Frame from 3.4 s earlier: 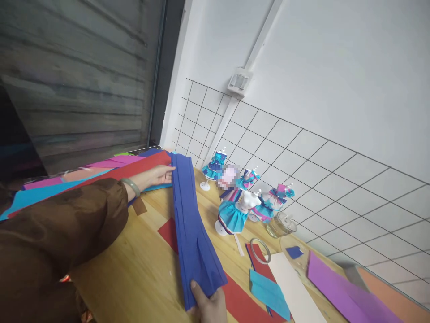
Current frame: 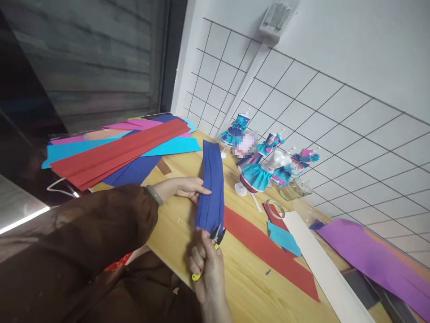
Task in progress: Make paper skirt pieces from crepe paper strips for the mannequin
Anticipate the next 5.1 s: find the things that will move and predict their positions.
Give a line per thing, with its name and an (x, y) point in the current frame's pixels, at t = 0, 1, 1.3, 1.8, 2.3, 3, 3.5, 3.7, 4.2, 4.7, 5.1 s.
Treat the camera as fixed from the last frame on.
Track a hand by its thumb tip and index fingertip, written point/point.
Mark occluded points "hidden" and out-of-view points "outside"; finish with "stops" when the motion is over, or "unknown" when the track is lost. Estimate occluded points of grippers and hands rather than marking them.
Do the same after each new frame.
dark blue crepe paper strip: (212, 187) (210, 189) (210, 188) (209, 188) (205, 195) (206, 194) (206, 184) (208, 184) (222, 178) (222, 178) (225, 182)
yellow and black thread snips: (211, 249) (210, 262) (210, 259) (210, 259) (213, 263) (211, 265) (208, 249) (226, 237) (251, 223) (240, 230) (249, 228)
left hand: (211, 195)/(214, 197) (211, 191)/(212, 189) (212, 192)/(212, 189) (211, 190)/(212, 187) (203, 190)/(205, 189) (203, 192)/(204, 190) (205, 189)/(205, 188) (210, 187)/(210, 185) (230, 201)/(229, 205) (232, 201)/(230, 202) (234, 210)/(230, 217)
right hand: (205, 232)/(201, 234) (211, 239)/(206, 249) (211, 239)/(205, 249) (210, 238)/(205, 247) (214, 240)/(208, 251) (212, 243)/(206, 252) (206, 230)/(199, 220) (224, 219)/(217, 212) (247, 210)/(242, 206) (230, 219)/(227, 228) (243, 212)/(247, 233)

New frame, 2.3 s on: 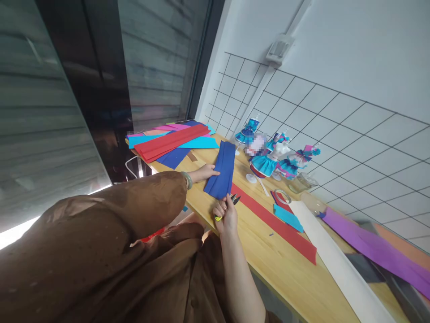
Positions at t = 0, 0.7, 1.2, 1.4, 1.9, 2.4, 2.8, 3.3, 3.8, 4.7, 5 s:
dark blue crepe paper strip: (223, 170) (224, 169) (224, 164) (225, 165) (236, 162) (235, 163) (238, 165) (237, 161) (236, 163) stops
yellow and black thread snips: (228, 206) (227, 206) (225, 202) (237, 198) (257, 194) (248, 195) (255, 194) (243, 195) (238, 195) (241, 198) (241, 196)
left hand: (221, 171)/(223, 171) (221, 171)/(222, 171) (223, 168)/(222, 169) (227, 167)/(226, 167) (241, 175)/(240, 181) (243, 176)/(241, 180) (244, 181)/(241, 189) (242, 175)/(241, 180) (239, 180)/(239, 181) (241, 185)/(240, 182) (241, 186)/(239, 184)
right hand: (229, 192)/(225, 201) (228, 193)/(224, 201) (224, 186)/(219, 188) (236, 183)/(231, 186) (254, 183)/(251, 185) (240, 187)/(238, 196) (250, 183)/(253, 200) (249, 186)/(234, 198) (242, 186)/(232, 198) stops

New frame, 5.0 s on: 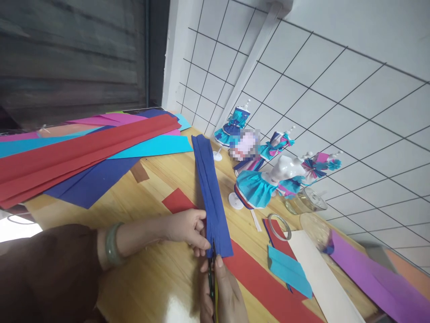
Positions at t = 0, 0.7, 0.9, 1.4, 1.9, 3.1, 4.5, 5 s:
dark blue crepe paper strip: (211, 197) (211, 197) (211, 197) (211, 200) (212, 202) (213, 207) (213, 210) (214, 210)
left hand: (212, 253)/(213, 234) (213, 251)/(211, 237) (212, 250)/(211, 240) (211, 256)/(213, 249) (211, 262)/(215, 252) (212, 252)/(213, 246) (213, 259)/(214, 251) (215, 245)/(212, 242)
right hand: (219, 255)/(201, 267) (218, 257)/(200, 268) (217, 258)/(200, 269) (218, 254)/(198, 275) (218, 255)/(197, 269) (215, 254)/(200, 275) (214, 255)/(200, 277) (213, 255)/(202, 292)

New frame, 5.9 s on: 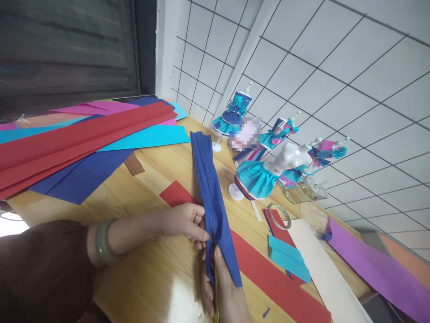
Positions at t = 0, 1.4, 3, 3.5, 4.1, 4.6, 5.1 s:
dark blue crepe paper strip: (213, 205) (213, 207) (213, 206) (211, 208) (213, 217) stops
yellow and black thread snips: (214, 266) (216, 265) (224, 263) (270, 277) (232, 260) (224, 277) (224, 279)
left hand: (213, 241)/(212, 235) (213, 246)/(215, 240) (207, 211)/(208, 209) (211, 231)/(212, 226) (214, 238)/(204, 239) (210, 238)/(204, 234) (211, 236)/(208, 228)
right hand: (215, 244)/(208, 291) (218, 241)/(202, 259) (223, 269)/(206, 268) (263, 289)/(247, 303) (222, 246)/(210, 257) (229, 258)/(211, 276) (226, 256)/(212, 283)

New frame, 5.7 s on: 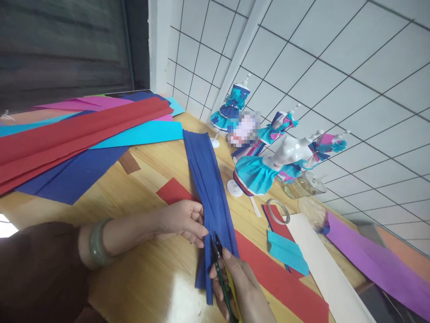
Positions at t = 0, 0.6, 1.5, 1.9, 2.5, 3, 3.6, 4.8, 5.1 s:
yellow and black thread snips: (223, 271) (220, 269) (219, 264) stops
left hand: (211, 236)/(212, 227) (215, 244)/(213, 234) (215, 246)/(213, 234) (213, 246)/(213, 235) (213, 234)/(213, 228) (213, 237)/(209, 230) (211, 242)/(211, 233) (213, 231)/(210, 226) (212, 240)/(210, 234)
right hand: (224, 245)/(212, 273) (221, 243)/(207, 268) (221, 242)/(207, 268) (220, 242)/(208, 268) (220, 243)/(207, 265) (221, 243)/(206, 266) (216, 242)/(214, 290) (215, 245)/(216, 277) (216, 243)/(204, 268)

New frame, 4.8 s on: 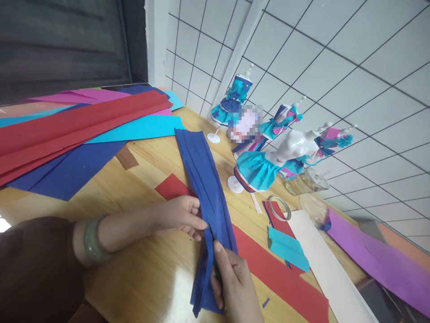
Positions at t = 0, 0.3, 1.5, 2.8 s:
left hand: (213, 227)/(210, 222) (212, 237)/(210, 231) (210, 228)/(209, 224) (208, 238)/(208, 237)
right hand: (215, 241)/(216, 274) (216, 240)/(204, 265) (214, 241)/(217, 274) (211, 239)/(213, 271)

